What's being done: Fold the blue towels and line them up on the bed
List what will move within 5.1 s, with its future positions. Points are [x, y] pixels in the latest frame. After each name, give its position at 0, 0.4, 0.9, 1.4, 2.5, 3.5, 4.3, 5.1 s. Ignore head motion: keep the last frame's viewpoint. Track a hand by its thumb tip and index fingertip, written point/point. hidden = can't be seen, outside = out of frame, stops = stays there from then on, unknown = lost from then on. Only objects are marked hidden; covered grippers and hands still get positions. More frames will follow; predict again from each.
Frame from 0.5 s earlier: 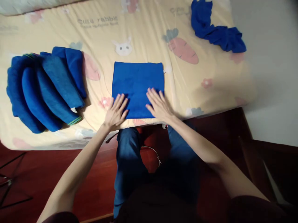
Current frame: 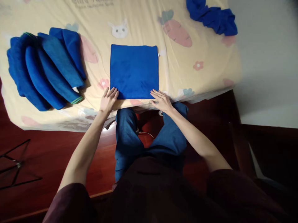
blue towel with white tag: [135, 71] [135, 71] [135, 79] stops
left hand: [115, 97]/[120, 92] [118, 105]/[122, 98] [121, 107]/[125, 100] [118, 106]/[121, 100] [115, 97]/[116, 98] [115, 98]/[115, 99] [127, 105]/[126, 94] [114, 102]/[117, 93]
right hand: [153, 101]/[148, 94] [160, 98]/[153, 95] [163, 99]/[155, 93] [162, 94]/[155, 91] [160, 89]/[160, 90] [161, 89]/[161, 90] [155, 98]/[152, 91] [164, 94]/[159, 86]

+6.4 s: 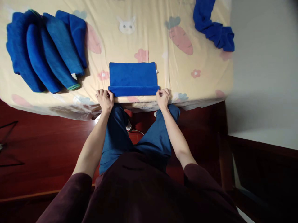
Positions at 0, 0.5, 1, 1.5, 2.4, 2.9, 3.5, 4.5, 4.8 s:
left hand: [110, 91]/[111, 95] [111, 94]/[108, 91] [122, 97]/[119, 86] [113, 96]/[116, 86] [109, 91]/[106, 86] [107, 91]/[107, 90] [108, 92]/[108, 91] [120, 96]/[118, 84] [114, 95]/[117, 85]
right hand: [159, 89]/[158, 95] [163, 89]/[162, 90] [152, 95]/[151, 85] [157, 95]/[152, 86] [158, 88]/[159, 82] [158, 88]/[158, 84] [157, 88]/[157, 86] [155, 94]/[153, 84] [159, 93]/[155, 84]

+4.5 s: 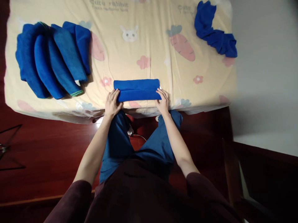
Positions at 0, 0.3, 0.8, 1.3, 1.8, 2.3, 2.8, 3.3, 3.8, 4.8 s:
blue towel with white tag: [137, 90] [137, 90] [138, 92] [137, 95] [137, 95] [138, 94] [137, 95] [136, 94] [100, 63] [76, 70]
left hand: [122, 102]/[120, 90] [117, 100]/[119, 91] [114, 97]/[112, 90] [111, 98]/[111, 93] [122, 101]/[121, 93] [132, 101]/[127, 89] [124, 97]/[122, 101] [120, 85]/[118, 87] [77, 41]/[74, 42] [41, 48]/[35, 42]
right hand: [157, 100]/[155, 90] [161, 99]/[157, 90] [159, 92]/[163, 85] [162, 91]/[161, 88] [154, 96]/[155, 87] [153, 96]/[151, 88] [154, 100]/[150, 90] [151, 101]/[148, 96] [109, 92]/[109, 81] [82, 94]/[82, 82]

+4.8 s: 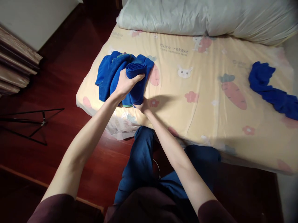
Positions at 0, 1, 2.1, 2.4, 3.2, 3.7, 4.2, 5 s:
blue towel with white tag: [272, 93] [272, 93] [276, 88] [233, 120] [237, 148] [204, 183] [207, 205] [181, 204]
left hand: [145, 74]/[138, 68] [190, 129]/[191, 128] [189, 127]/[190, 126] [191, 127]/[190, 125] [192, 164]/[196, 159] outside/[202, 216] [189, 210]/[180, 201] [118, 169]/[131, 161]
right hand: [132, 105]/[136, 96] [216, 148]/[213, 147] [274, 97]/[267, 97] [223, 136]/[219, 136] [239, 190]/[231, 186] outside outside outside

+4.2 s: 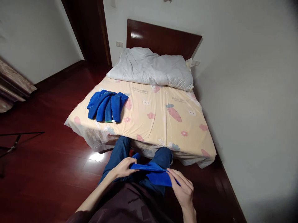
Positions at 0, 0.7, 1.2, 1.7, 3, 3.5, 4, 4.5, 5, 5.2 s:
blue towel with white tag: [153, 172] [138, 166] [127, 165] [117, 164] [154, 142] [161, 134] [168, 104] [157, 122] stops
left hand: [139, 170]/[136, 169] [100, 144]/[107, 138] unknown
right hand: [170, 173]/[166, 170] [160, 191]/[164, 194] unknown

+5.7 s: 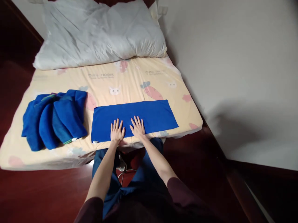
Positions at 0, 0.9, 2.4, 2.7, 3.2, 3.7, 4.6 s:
left hand: [125, 127]/[123, 119] [104, 128]/[98, 122] [111, 126]/[108, 119] [109, 128]/[107, 121] [110, 129]/[108, 120] [110, 129]/[108, 120] [111, 151]/[108, 142]
right hand: [130, 125]/[131, 117] [165, 120]/[170, 115] [136, 126]/[139, 120] [136, 126]/[139, 119] [144, 107]/[148, 102] [159, 103]/[162, 98] [173, 166]/[176, 159]

